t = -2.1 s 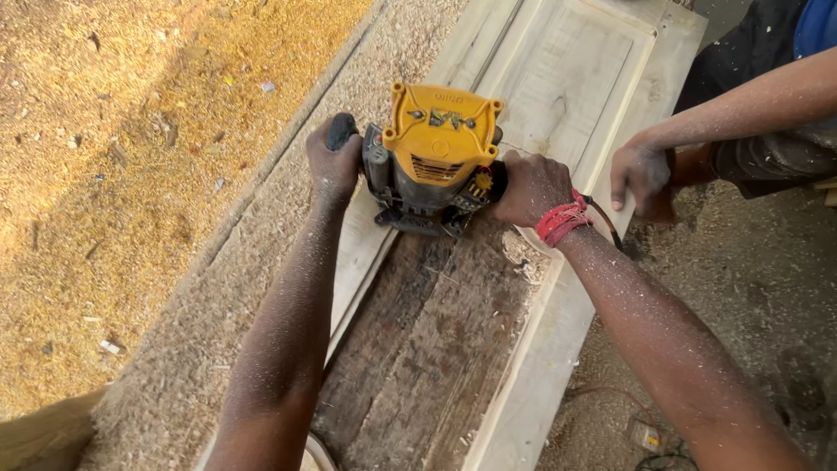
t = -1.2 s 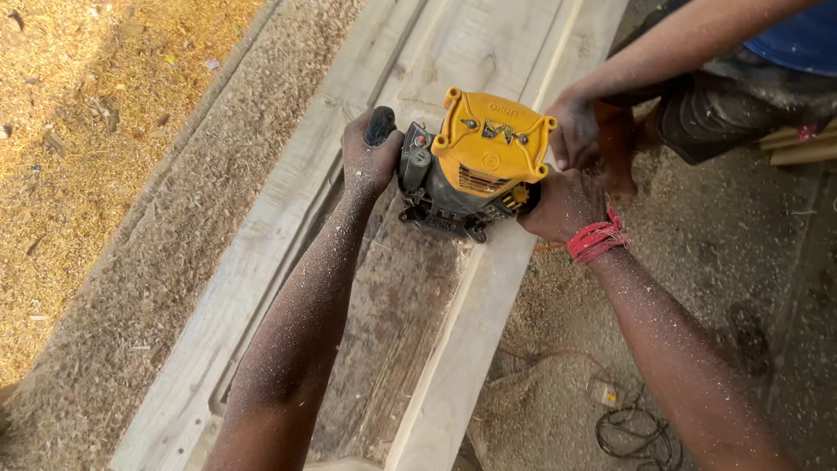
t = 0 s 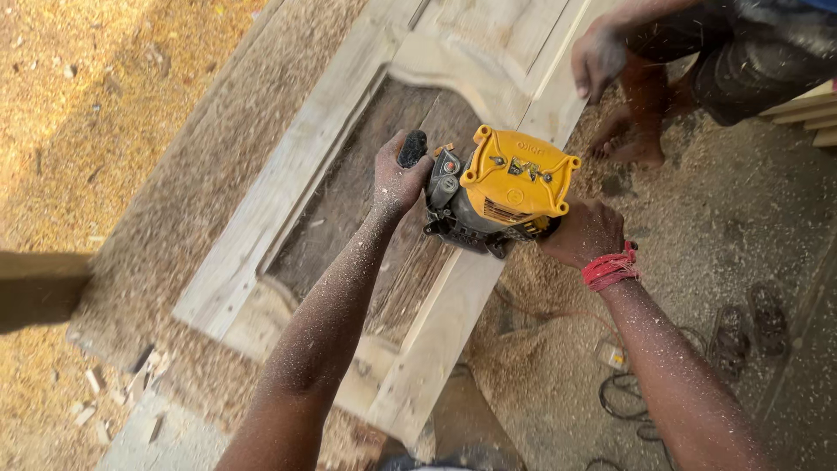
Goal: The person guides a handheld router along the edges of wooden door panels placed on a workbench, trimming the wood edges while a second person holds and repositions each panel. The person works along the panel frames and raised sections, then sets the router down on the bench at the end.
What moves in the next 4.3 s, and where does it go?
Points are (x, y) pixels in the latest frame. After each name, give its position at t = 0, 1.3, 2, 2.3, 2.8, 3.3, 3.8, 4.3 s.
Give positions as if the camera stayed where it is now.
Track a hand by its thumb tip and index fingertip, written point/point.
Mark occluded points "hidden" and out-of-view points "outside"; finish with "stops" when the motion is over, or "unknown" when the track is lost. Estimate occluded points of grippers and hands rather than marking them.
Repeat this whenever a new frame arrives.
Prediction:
yellow and black handheld router: (500, 192) (385, 332) (299, 304) (280, 284) (257, 269) (308, 187) (379, 64) (397, 98)
left hand: (431, 152)/(421, 133) (308, 317)/(304, 305) (224, 303)/(215, 299) (210, 278)/(203, 271) (184, 259)/(179, 252) (233, 166)/(230, 160) (298, 32)/(293, 36) (324, 68)/(323, 58)
right hand: (531, 228)/(554, 211) (432, 353)/(451, 328) (347, 317)/(376, 292) (338, 286)/(354, 272) (329, 275)/(342, 258) (367, 207)/(379, 190) (432, 99)/(443, 71) (440, 126)/(460, 103)

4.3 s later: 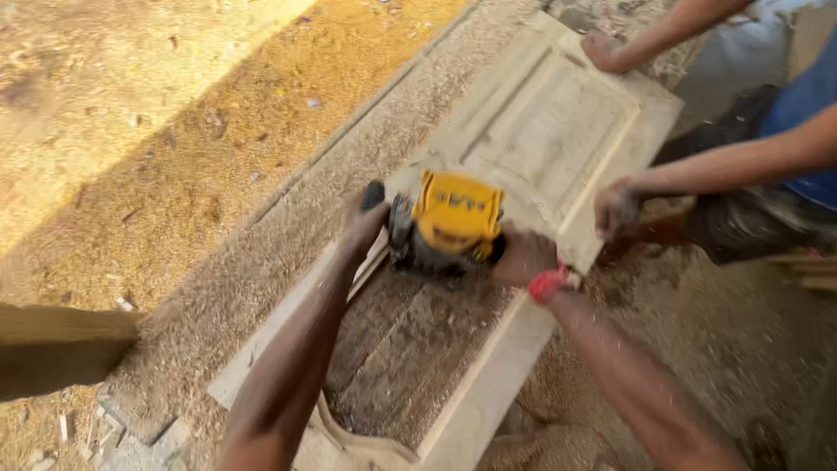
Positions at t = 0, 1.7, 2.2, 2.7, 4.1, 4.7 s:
yellow and black handheld router: (447, 224) outside outside outside outside outside
right hand: (480, 251)/(498, 233) outside outside outside outside outside

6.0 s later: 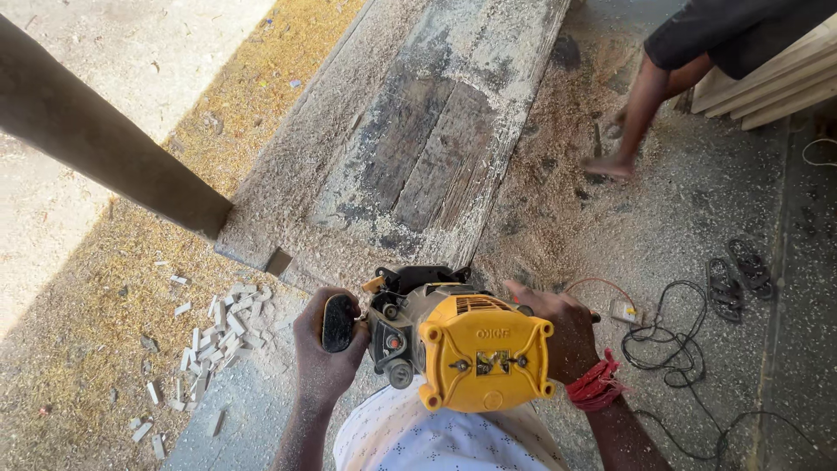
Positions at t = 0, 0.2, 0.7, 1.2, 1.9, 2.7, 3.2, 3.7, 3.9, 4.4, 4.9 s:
yellow and black handheld router: (460, 340) (461, 343) (464, 347) (462, 342) (462, 338) (467, 326) (477, 267) (444, 114) (431, 74) (431, 48) (429, 31)
left hand: (359, 326)/(357, 307) (359, 329)/(357, 310) (361, 335)/(357, 313) (357, 340)/(353, 316) (355, 337)/(349, 312) (365, 321)/(359, 295) (384, 248)/(381, 226) (387, 95)/(382, 92) (384, 62)/(380, 61) (386, 33)/(382, 36) (385, 22)/(382, 24)
right hand: (504, 328)/(507, 279) (503, 331)/(506, 281) (502, 337)/(504, 283) (500, 334)/(497, 279) (499, 325)/(497, 277) (501, 316)/(502, 270) (511, 265)/(517, 224) (482, 132)/(490, 106) (468, 90)/(473, 69) (468, 58)/(472, 47) (467, 51)/(473, 42)

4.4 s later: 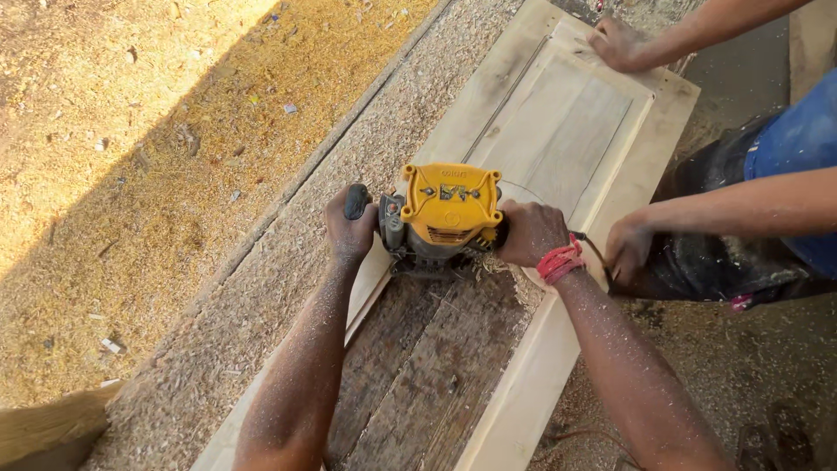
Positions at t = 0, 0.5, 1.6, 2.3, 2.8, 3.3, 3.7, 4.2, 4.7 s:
yellow and black handheld router: (442, 218) (444, 186) (530, 213) (583, 277) (563, 323) (498, 446) outside outside outside
left hand: (374, 197)/(370, 195) (378, 169)/(375, 169) (462, 190)/(455, 191) (516, 241)/(505, 236) (496, 288)/(488, 278) (420, 416)/(409, 406) outside outside (245, 466)/(238, 458)
right hand: (496, 235)/(505, 218) (495, 222)/(508, 205) (571, 255)/(577, 237) (608, 316)/(625, 291) (592, 361)/(611, 341) outside/(559, 464) outside outside outside/(410, 464)

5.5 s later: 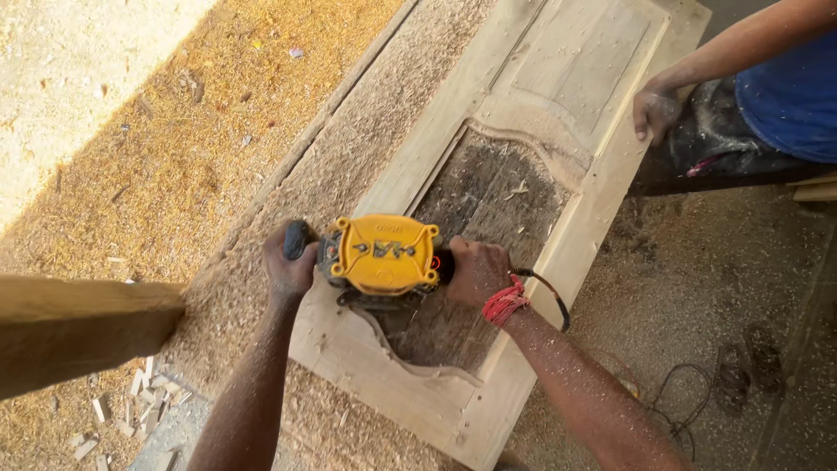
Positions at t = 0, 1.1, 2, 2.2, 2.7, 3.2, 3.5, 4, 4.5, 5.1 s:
yellow and black handheld router: (382, 262) (491, 86) outside outside outside outside outside outside outside outside
left hand: (316, 243)/(314, 236) (440, 73)/(429, 70) outside outside outside outside outside outside outside outside
right hand: (443, 272)/(456, 259) (530, 115)/(543, 97) outside outside outside outside outside outside outside outside

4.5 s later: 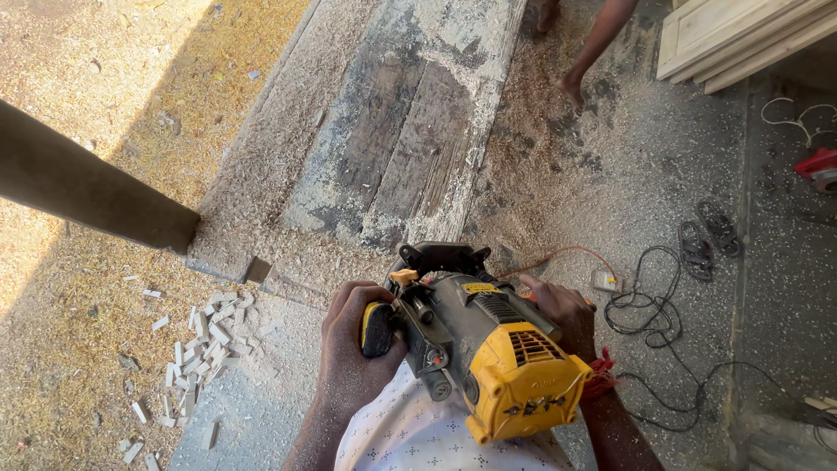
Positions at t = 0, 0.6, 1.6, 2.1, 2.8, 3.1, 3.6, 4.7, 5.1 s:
yellow and black handheld router: (487, 340) (482, 340) (477, 344) (471, 343) (477, 348) (477, 349) (473, 348) (469, 338) (467, 299)
left hand: (396, 336)/(389, 299) (397, 334)/(389, 296) (393, 332)/(387, 296) (388, 335)/(382, 301) (392, 343)/(385, 306) (391, 344)/(384, 306) (388, 346)/(379, 308) (376, 336)/(366, 300) (372, 290)/(362, 258)
right hand: (515, 303)/(526, 276) (518, 310)/(525, 280) (512, 316)/(520, 284) (510, 317)/(515, 282) (512, 322)/(516, 287) (510, 323)/(515, 286) (506, 321)/(513, 284) (494, 311)/(508, 270) (500, 280)/(508, 237)

